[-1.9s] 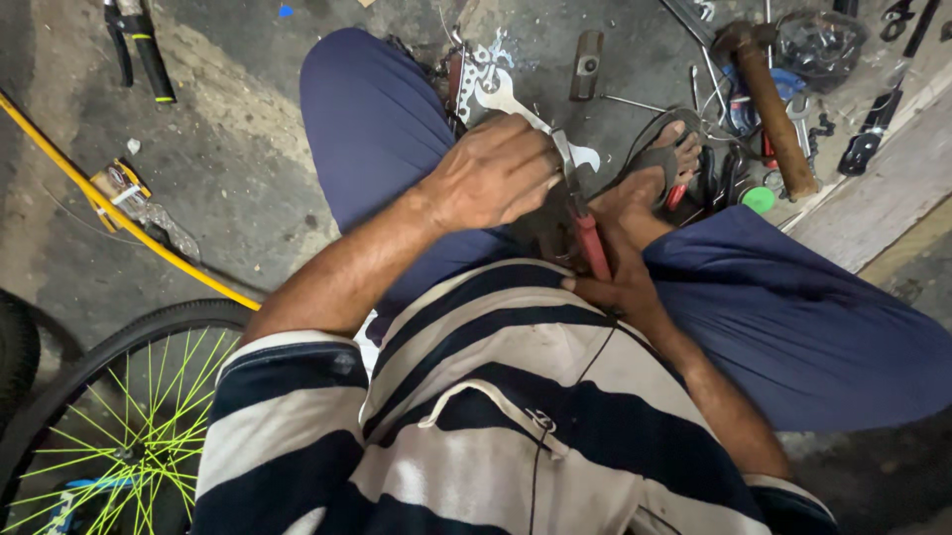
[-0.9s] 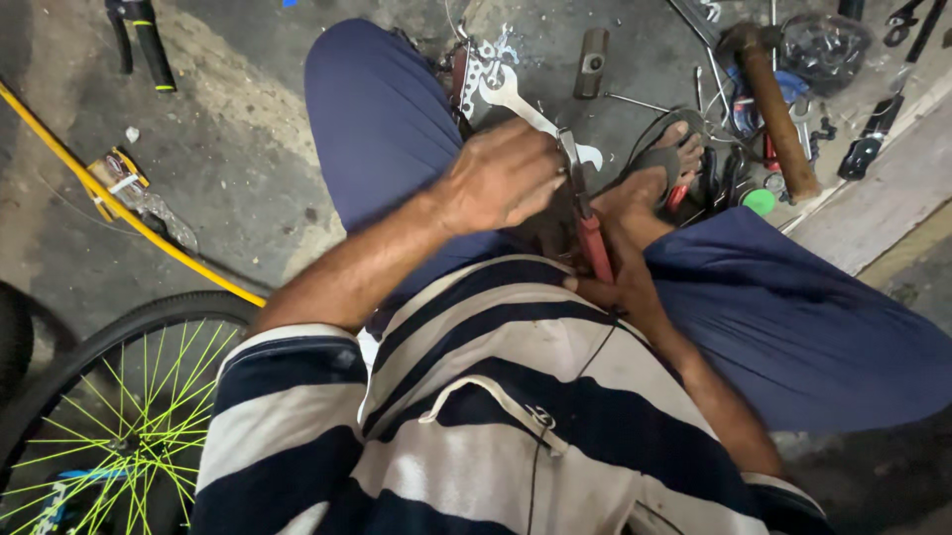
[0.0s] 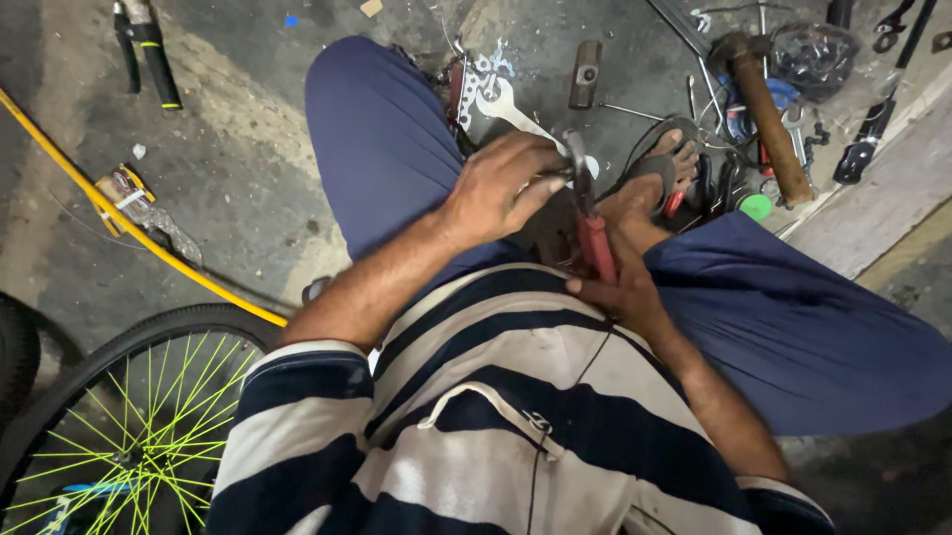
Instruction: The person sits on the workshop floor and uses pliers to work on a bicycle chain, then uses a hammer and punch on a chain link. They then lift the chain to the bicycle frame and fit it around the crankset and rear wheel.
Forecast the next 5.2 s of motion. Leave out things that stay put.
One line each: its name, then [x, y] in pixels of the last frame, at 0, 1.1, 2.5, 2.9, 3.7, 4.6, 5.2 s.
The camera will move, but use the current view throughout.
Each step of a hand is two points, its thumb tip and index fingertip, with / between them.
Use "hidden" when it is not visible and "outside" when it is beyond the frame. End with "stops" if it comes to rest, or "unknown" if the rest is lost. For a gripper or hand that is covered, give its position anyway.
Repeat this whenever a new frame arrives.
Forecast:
red-handled pliers: [591, 217] [592, 209] [599, 207] [601, 193] [582, 148] [564, 94] [570, 98]
bicycle chain: [562, 172] [578, 162] [581, 154] [547, 162] [519, 134] [517, 82] [504, 96]
left hand: [556, 186]/[558, 158] [571, 174]/[565, 151] [581, 164]/[578, 148] [574, 155]/[567, 142] [577, 171]/[598, 172] [560, 114]/[586, 113] [578, 119]/[594, 117]
right hand: [575, 289]/[580, 219] [571, 278]/[587, 205] [577, 282]/[588, 213] [585, 271]/[597, 206] [575, 220]/[568, 203] [713, 263]/[731, 260] [771, 268]/[788, 258]

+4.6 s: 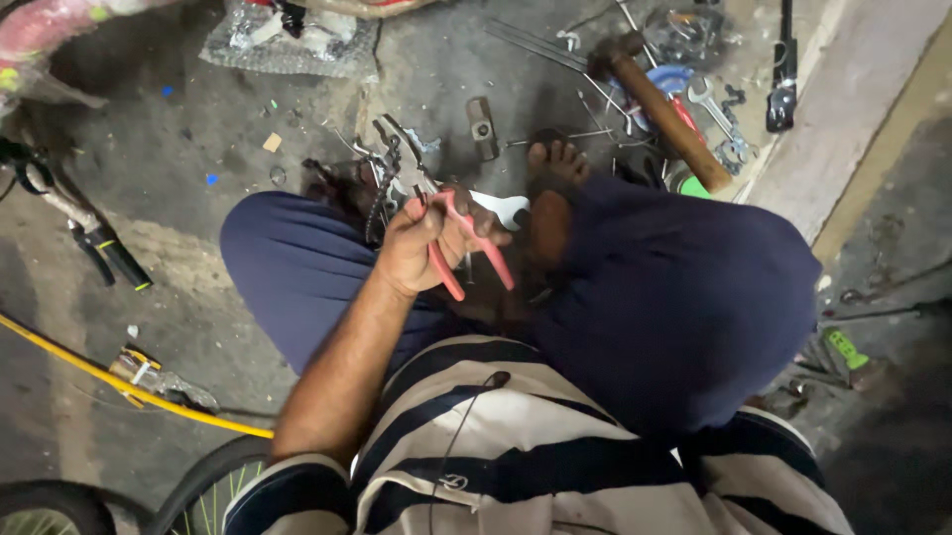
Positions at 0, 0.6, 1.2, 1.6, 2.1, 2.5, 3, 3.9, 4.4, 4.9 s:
red-handled pliers: [428, 199] [460, 173] [507, 186] [509, 193] [515, 217] [530, 248] [527, 233] [548, 228] [549, 213] [556, 214]
red-handled screwdriver: hidden hidden [557, 209] [551, 210] [578, 208] [579, 225] [566, 222] [640, 215] [593, 238] [593, 227]
bicycle chain: [379, 208] [400, 192] [431, 202] [434, 201] [447, 203] [450, 239] [468, 231] [490, 221] [502, 244] [500, 253]
left hand: [432, 217]/[456, 207] [474, 190]/[490, 179] [518, 211]/[543, 197] [521, 221]/[547, 207] [526, 245]/[539, 240] [525, 277]/[540, 266] [546, 277]/[556, 269] [555, 266]/[567, 253] [552, 256]/[548, 219] [562, 247]/[554, 220]
right hand: [681, 251]/[699, 241] [733, 244]/[748, 227] [576, 238]/[575, 203] [564, 234]/[563, 204] [584, 232]/[573, 207] [583, 251]/[580, 217] [565, 249]/[568, 222] [610, 231]/[618, 221] [572, 213]/[568, 225] [577, 213]/[570, 217]

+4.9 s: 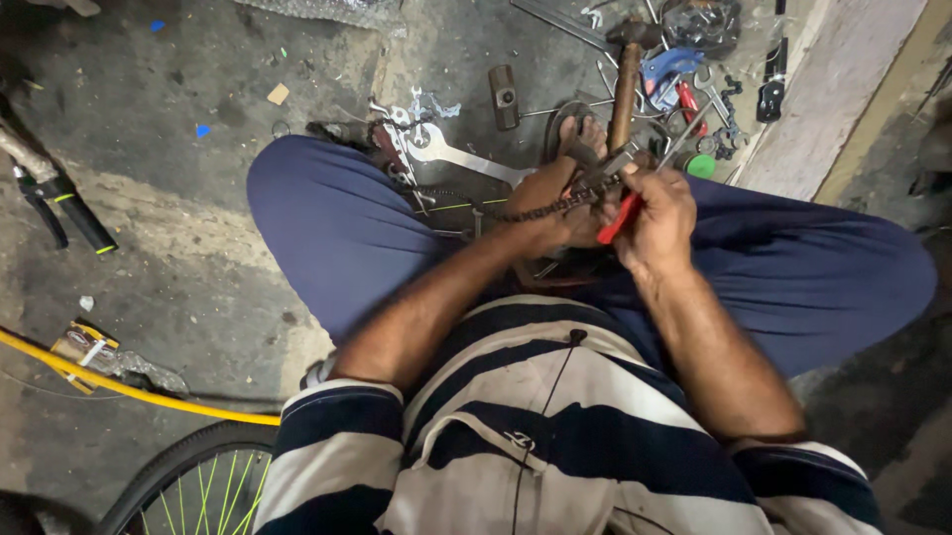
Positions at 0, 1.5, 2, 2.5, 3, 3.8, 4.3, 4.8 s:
red-handled pliers: [592, 175] [573, 175] [581, 158] [586, 157] [587, 157] [582, 161] [589, 174] [583, 161]
red-handled screwdriver: [643, 181] [634, 190] [671, 201] [656, 179] [653, 177] [642, 170] [646, 185] [638, 180]
left hand: [598, 207]/[587, 183] [587, 206]/[571, 179] [574, 195]/[556, 165] [572, 192]/[556, 162] [569, 192]/[555, 162] [556, 177]/[544, 164] [558, 186]/[552, 170] [557, 180]/[553, 159]
right hand: [629, 167]/[619, 172] [617, 177]/[617, 168] [688, 230]/[689, 201] [705, 212]/[683, 176] [699, 209]/[682, 173] [675, 195]/[683, 177] [693, 213]/[694, 202] [651, 192]/[653, 182]

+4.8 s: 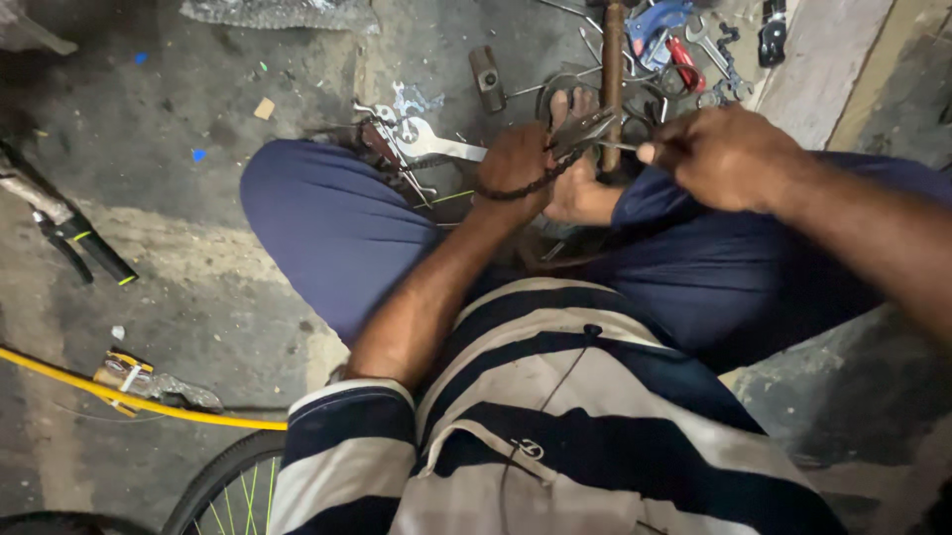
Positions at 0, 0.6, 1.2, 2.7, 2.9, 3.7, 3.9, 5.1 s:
red-handled pliers: [577, 135] [556, 130] [564, 134] [485, 161] stops
red-handled screwdriver: [632, 147] [669, 84] hidden hidden [458, 135] stops
bicycle chain: [524, 190] [528, 147] hidden outside outside outside outside outside
left hand: [549, 158]/[543, 138] [578, 171]/[564, 157] [564, 129]/[550, 133] unknown
right hand: [644, 158]/[646, 147] [694, 130]/[696, 92] [557, 81]/[553, 69] [429, 129]/[417, 117] [460, 115]/[450, 100] outside outside outside

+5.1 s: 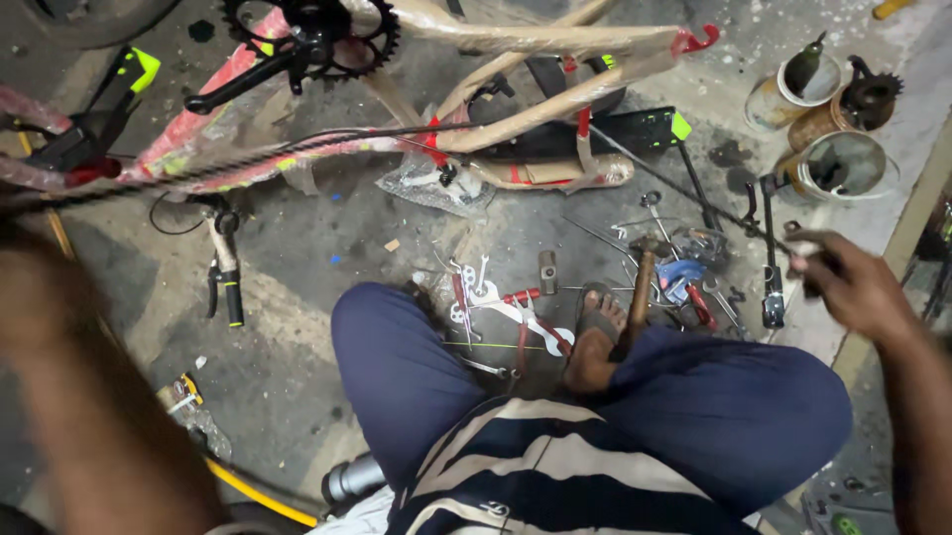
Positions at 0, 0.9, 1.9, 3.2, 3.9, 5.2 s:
bicycle chain: [402, 134] [510, 243] [421, 243] [425, 242] [430, 234] [417, 223]
right hand: [793, 264]/[789, 247] [599, 344]/[588, 323] [565, 326]/[548, 308] [543, 320]/[546, 302] [532, 326]/[530, 307] [529, 335]/[535, 336]

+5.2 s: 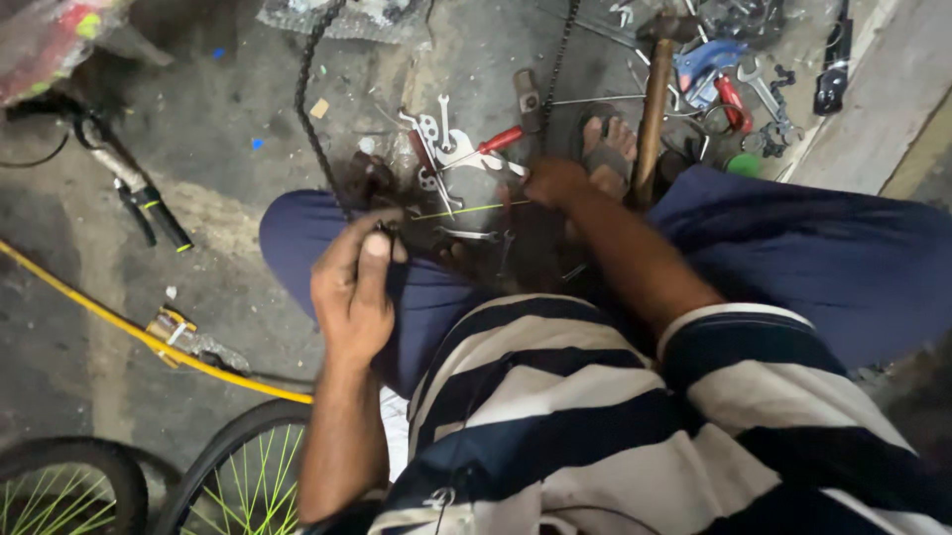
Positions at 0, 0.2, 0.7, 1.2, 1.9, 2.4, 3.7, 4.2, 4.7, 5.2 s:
red-handled pliers: [498, 177] [499, 168] [501, 179] [461, 250] [490, 206] [474, 229] [507, 200] [519, 218] stops
bicycle chain: [303, 104] [289, 140] [218, 129] [247, 108] [235, 87] [241, 99] [303, 131] [346, 97] [373, 47] [311, 137]
left hand: [383, 234]/[397, 216] [373, 226]/[383, 203] [332, 197]/[341, 157] [335, 206]/[351, 168] [273, 212]/[288, 174] [350, 217]/[362, 183] [419, 164]/[417, 147] [441, 165]/[437, 146] [479, 204]/[484, 182] [463, 230]/[451, 200]
right hand: [519, 186]/[526, 183] [492, 182]/[483, 163] [521, 241]/[489, 166] [509, 272]/[461, 228] [515, 245]/[497, 233] [511, 274]/[498, 270] [507, 229]/[505, 206] [551, 145]/[550, 127] [526, 162]/[520, 145] [486, 220]/[477, 196]

